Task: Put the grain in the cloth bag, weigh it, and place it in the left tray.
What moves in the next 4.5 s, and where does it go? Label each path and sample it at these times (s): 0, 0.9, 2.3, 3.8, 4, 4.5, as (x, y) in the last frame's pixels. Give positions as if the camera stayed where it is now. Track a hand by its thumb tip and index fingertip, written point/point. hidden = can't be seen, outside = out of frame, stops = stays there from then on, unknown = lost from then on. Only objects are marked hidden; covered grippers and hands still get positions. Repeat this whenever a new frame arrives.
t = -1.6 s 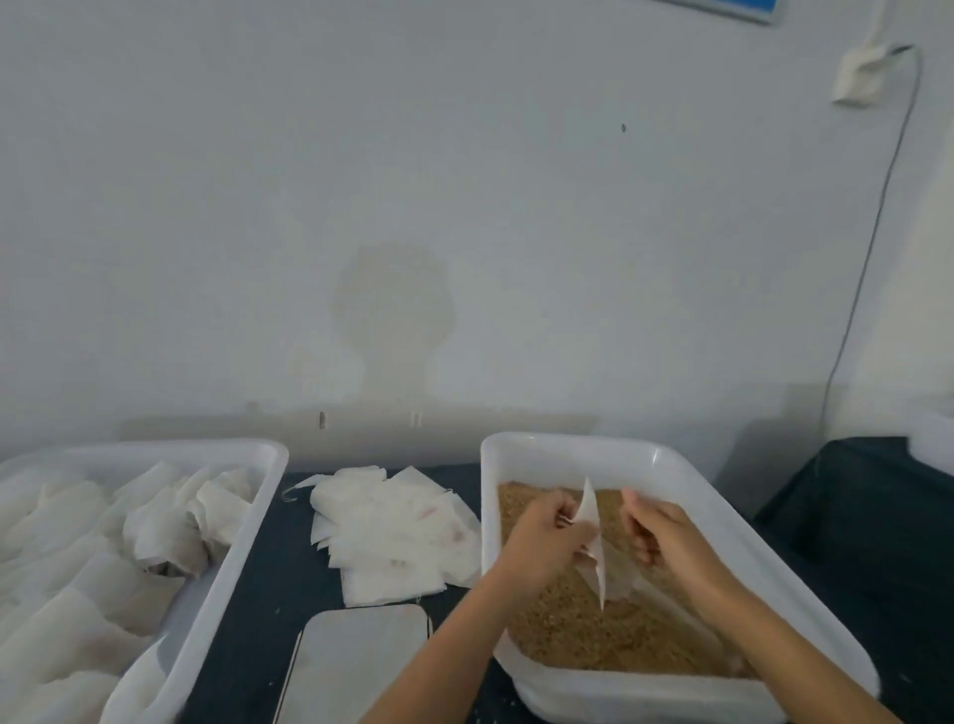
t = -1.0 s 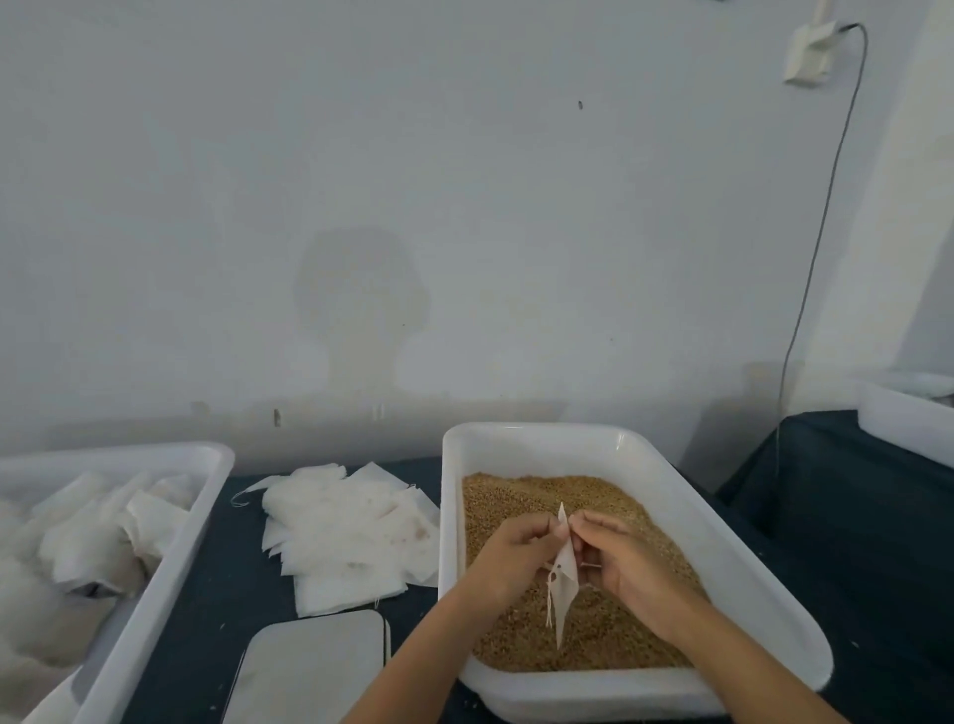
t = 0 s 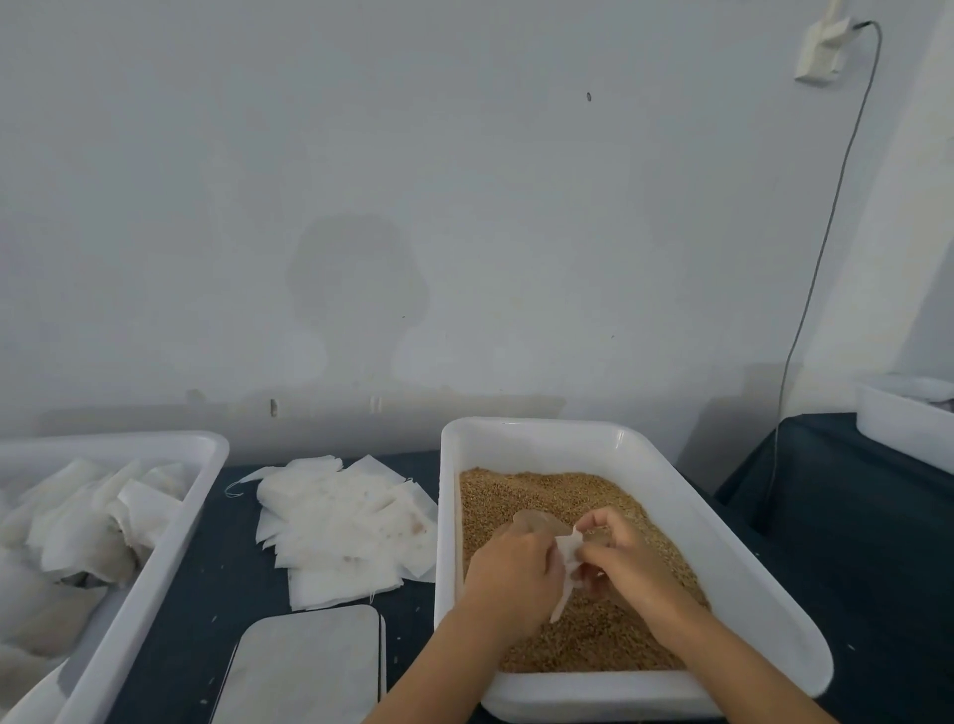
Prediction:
white cloth drawstring bag: (566, 570) (546, 628) (541, 578) (509, 523) (506, 523) (528, 555)
clear plastic scoop: hidden (600, 558) (625, 515) (575, 566) (545, 567) (617, 495)
left hand: (558, 535)/(551, 551) (546, 557)/(543, 553) (537, 549)/(543, 555) (497, 492)/(495, 499) (496, 490)/(494, 496) (525, 522)/(524, 527)
right hand: (576, 560)/(572, 537) (628, 543)/(633, 540) (681, 514)/(675, 491) (605, 566)/(609, 555) (566, 568)/(573, 559) (666, 512)/(666, 494)

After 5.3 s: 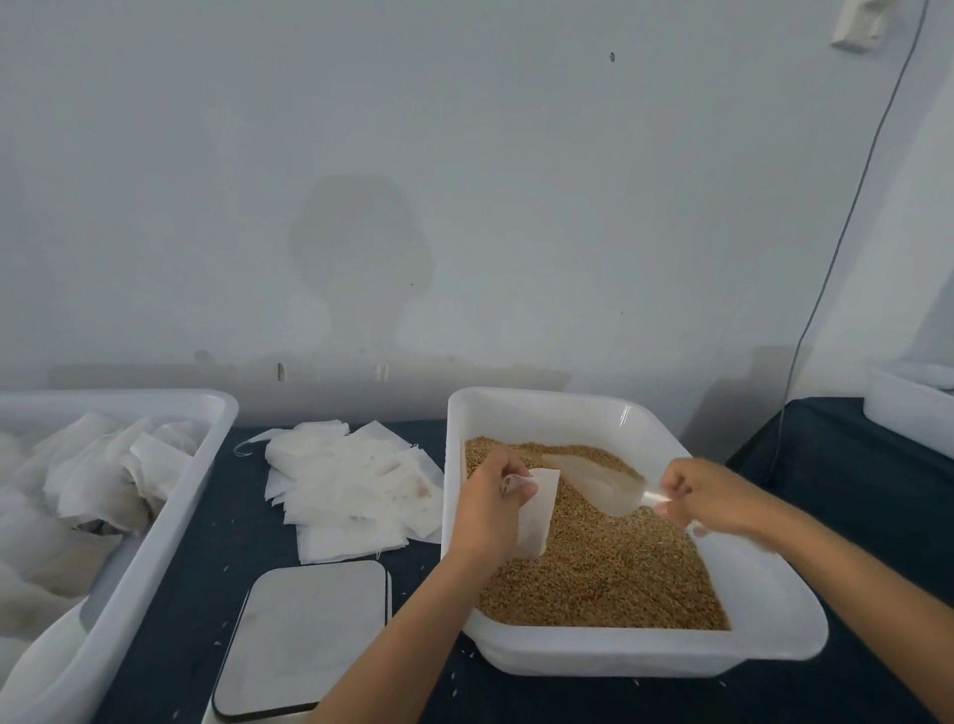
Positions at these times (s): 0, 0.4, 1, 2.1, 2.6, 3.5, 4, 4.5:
white cloth drawstring bag: (535, 514) (527, 481) (386, 483) (317, 589) (317, 589) (165, 468) (17, 584) (35, 596)
clear plastic scoop: (617, 490) (587, 542) (578, 545) stops
left hand: (529, 475)/(526, 480) (507, 444)/(505, 454) (361, 468)/(352, 448) (253, 523)/(242, 511) (270, 532)/(258, 521) (136, 436)/(128, 444) (6, 568)/outside (67, 488)/(49, 460)
right hand: (655, 514)/(664, 513) (590, 512)/(596, 518) (389, 464)/(393, 492) (373, 513)/(373, 496) (369, 526)/(370, 510) (181, 420)/(177, 401) (52, 603)/(97, 604) (191, 459)/(162, 462)

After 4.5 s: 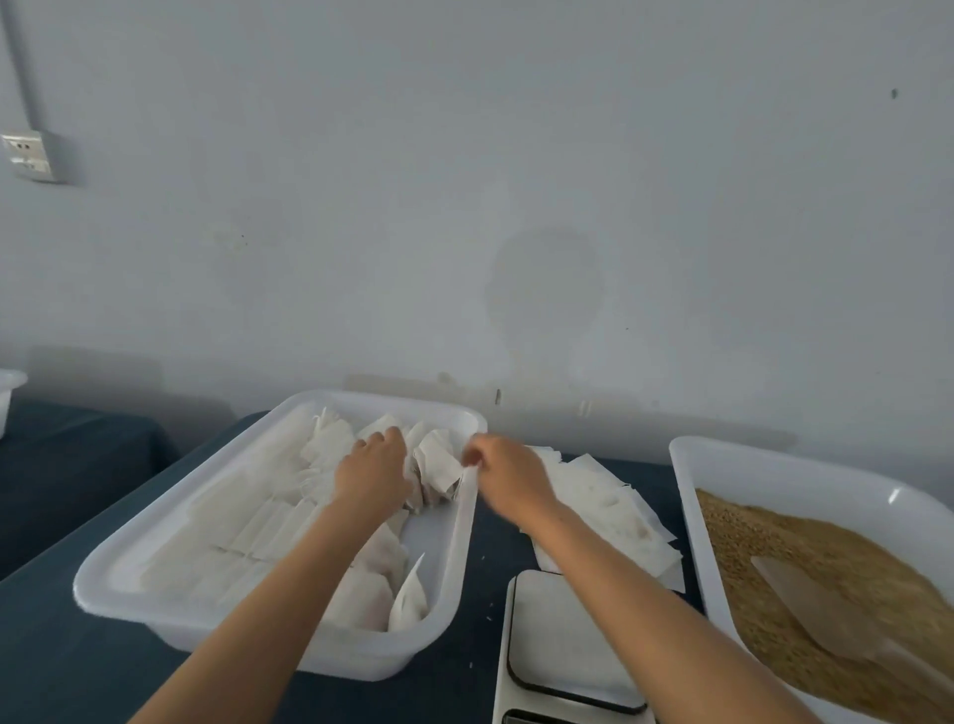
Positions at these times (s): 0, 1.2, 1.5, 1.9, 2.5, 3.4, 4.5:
white cloth drawstring bag: hidden (606, 442) (711, 456) (869, 615) (819, 611) (824, 593) (796, 612)
clear plastic scoop: (853, 630) (853, 630) (853, 630) (853, 630) (853, 630) (853, 630) (824, 573)
left hand: (406, 469)/(395, 446) (543, 452)/(542, 448) (683, 442)/(678, 463) (851, 546)/(852, 566) (843, 562)/(853, 579) (841, 576)/(811, 575) (797, 582)/(796, 575)
right hand: (488, 463)/(465, 461) (640, 429)/(627, 436) (747, 438)/(722, 438) (854, 542)/(856, 576) (823, 556)/(814, 574) (859, 564)/(853, 581) (826, 570)/(828, 577)

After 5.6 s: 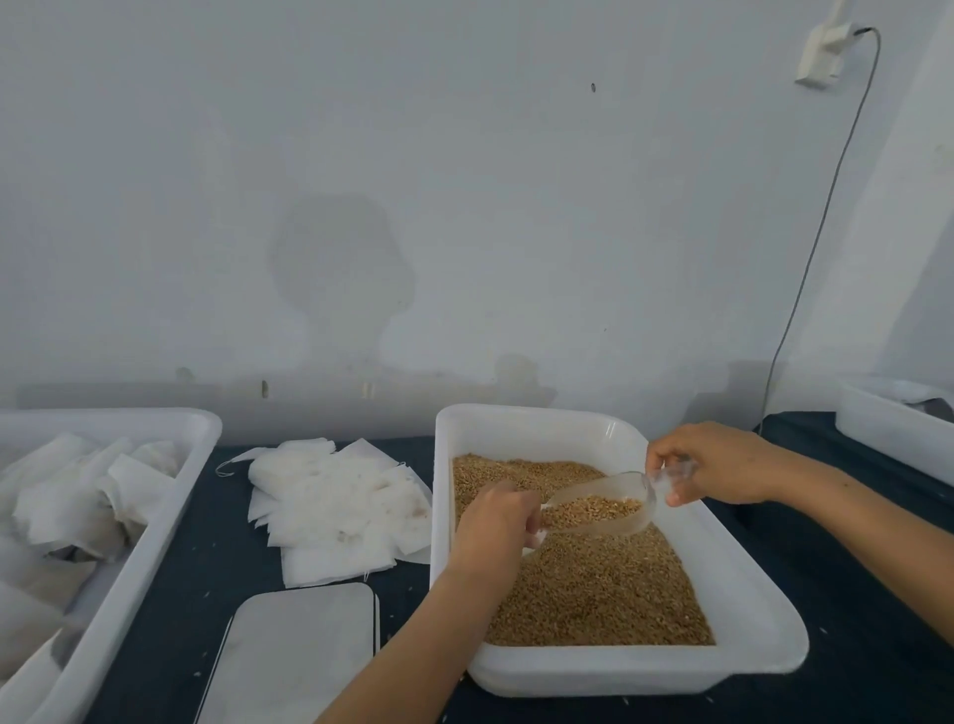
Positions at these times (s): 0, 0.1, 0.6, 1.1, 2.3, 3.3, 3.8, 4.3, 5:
white cloth drawstring bag: (532, 543) (533, 546) (533, 543) (524, 543) (369, 507) (308, 607) (308, 607) (312, 611) (501, 492)
clear plastic scoop: (614, 502) (612, 501) (602, 481) (581, 530) (574, 573) stops
left hand: (536, 524)/(533, 520) (540, 528)/(535, 523) (538, 529)/(532, 524) (527, 498)/(522, 502) (356, 484)/(357, 484) (227, 558)/(227, 561) (235, 559)/(245, 556) (325, 550)/(309, 557) (489, 432)/(480, 457)
right hand: (659, 503)/(646, 485) (657, 492)/(643, 475) (644, 457)/(623, 444) (598, 532)/(605, 525) (383, 486)/(390, 510) (381, 555)/(381, 537) (377, 557)/(373, 540) (330, 577)/(340, 549) (483, 511)/(514, 481)

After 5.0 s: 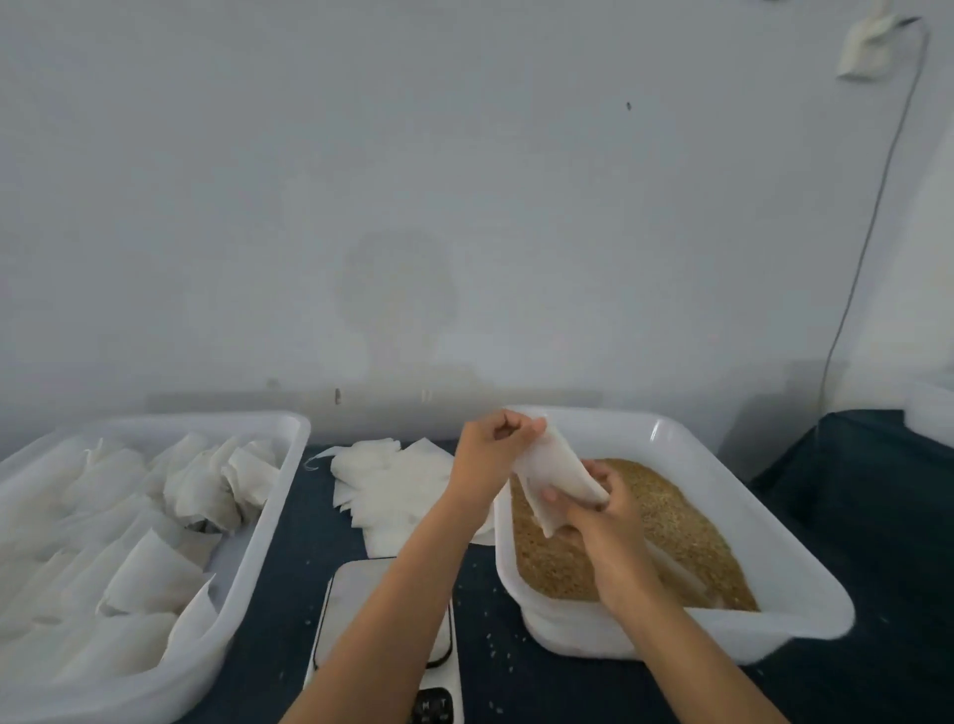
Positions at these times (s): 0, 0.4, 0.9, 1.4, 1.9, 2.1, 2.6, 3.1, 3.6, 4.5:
white cloth drawstring bag: (555, 473) (604, 495) (609, 511) (604, 530) (563, 482) (476, 484) (395, 571) (394, 573) (394, 573) (283, 488)
left hand: (542, 421)/(535, 441) (562, 470)/(558, 487) (573, 467)/(571, 482) (607, 486)/(602, 473) (531, 455)/(526, 465) (456, 452)/(452, 454) (369, 543)/(355, 554) (332, 525)/(326, 520) (330, 537)/(331, 529) (277, 454)/(267, 468)
right hand: (539, 488)/(566, 464) (606, 501)/(616, 481) (614, 520)/(617, 499) (600, 499)/(603, 504) (558, 456)/(565, 451) (470, 455)/(477, 448) (380, 536)/(394, 541) (444, 522)/(445, 504) (447, 525)/(445, 513) (300, 452)/(298, 436)

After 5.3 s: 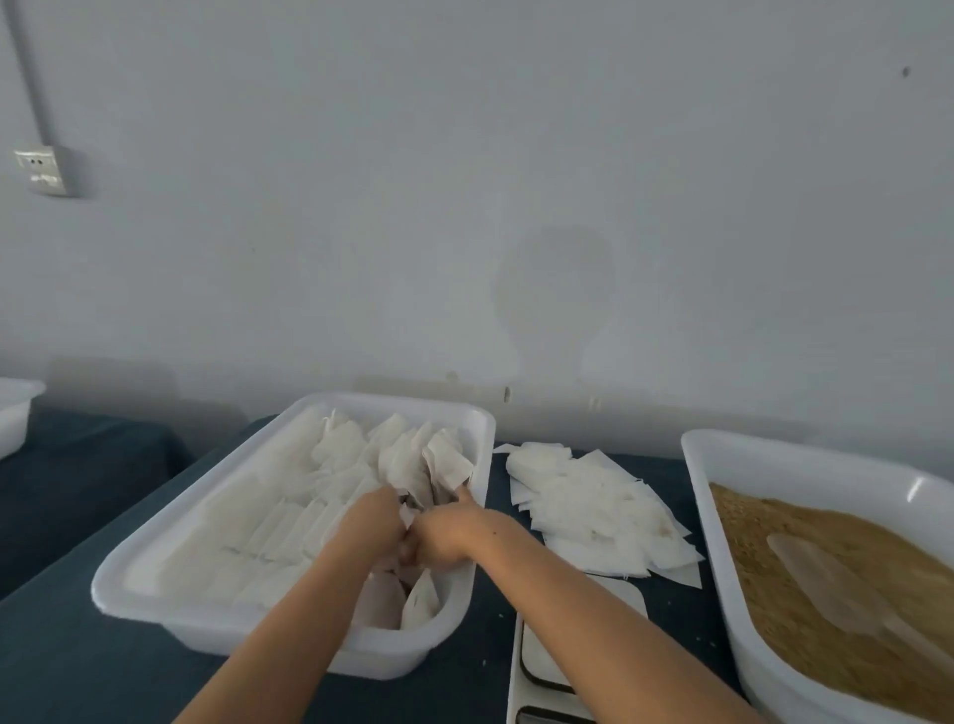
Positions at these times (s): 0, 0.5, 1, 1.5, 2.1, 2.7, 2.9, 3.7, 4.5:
white cloth drawstring bag: hidden hidden (611, 495) (610, 494) (651, 502) (887, 562) (884, 598) (867, 627) (891, 618)
left hand: (392, 513)/(386, 503) (513, 438)/(511, 432) (583, 525)/(595, 514) (584, 540)/(592, 525) (548, 560)/(563, 545) (810, 483)/(859, 530) (842, 539)/(841, 562) (874, 575)/(886, 599) (920, 617)/(907, 620)
right hand: (409, 558)/(402, 553) (581, 449)/(557, 451) (637, 528)/(634, 522) (640, 510)/(633, 500) (660, 490)/(666, 489) (901, 545)/(858, 529) (891, 584)/(877, 584) (867, 566)/(851, 593) (912, 574)/(909, 594)

